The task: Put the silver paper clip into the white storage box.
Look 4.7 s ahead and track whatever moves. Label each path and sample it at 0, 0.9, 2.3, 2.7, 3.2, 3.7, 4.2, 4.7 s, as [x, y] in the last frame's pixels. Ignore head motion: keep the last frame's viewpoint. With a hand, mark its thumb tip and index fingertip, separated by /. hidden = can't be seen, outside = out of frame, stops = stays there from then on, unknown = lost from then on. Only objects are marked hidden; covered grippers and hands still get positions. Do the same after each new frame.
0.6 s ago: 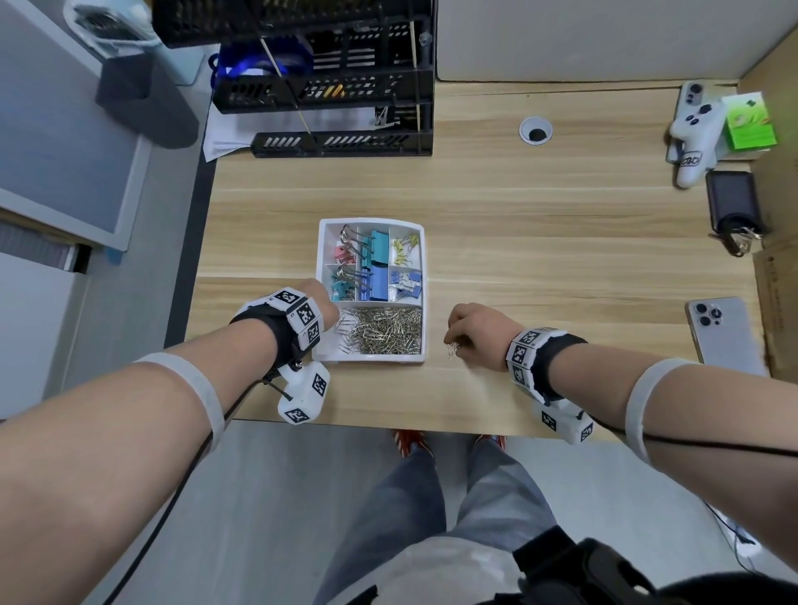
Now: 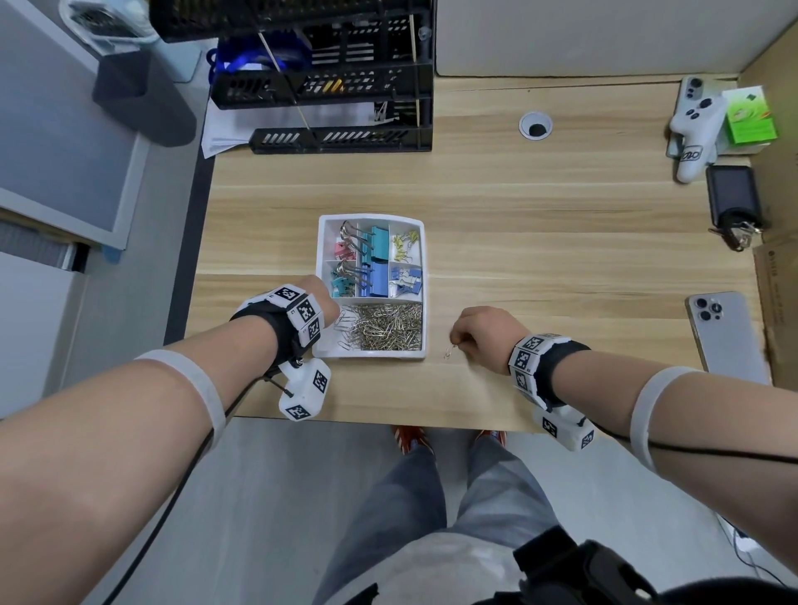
white storage box: [372, 287] [372, 287] [372, 287] [372, 287] [372, 287] [372, 287] [430, 292] [501, 255]
silver paper clip: [446, 355] hidden hidden hidden hidden [452, 284] hidden hidden
left hand: [320, 308]/[318, 313] [326, 309]/[321, 312] [322, 308]/[319, 311] [323, 308]/[320, 311] [321, 308]/[321, 311] [321, 307]/[319, 311] [375, 288]/[375, 288] [469, 227]/[433, 223]
right hand: [466, 345]/[457, 346] [385, 327]/[380, 316] [451, 352]/[437, 354] [455, 353]/[438, 352] [450, 322]/[434, 311] [440, 286]/[429, 282] [495, 243]/[501, 230] [566, 237]/[574, 254]

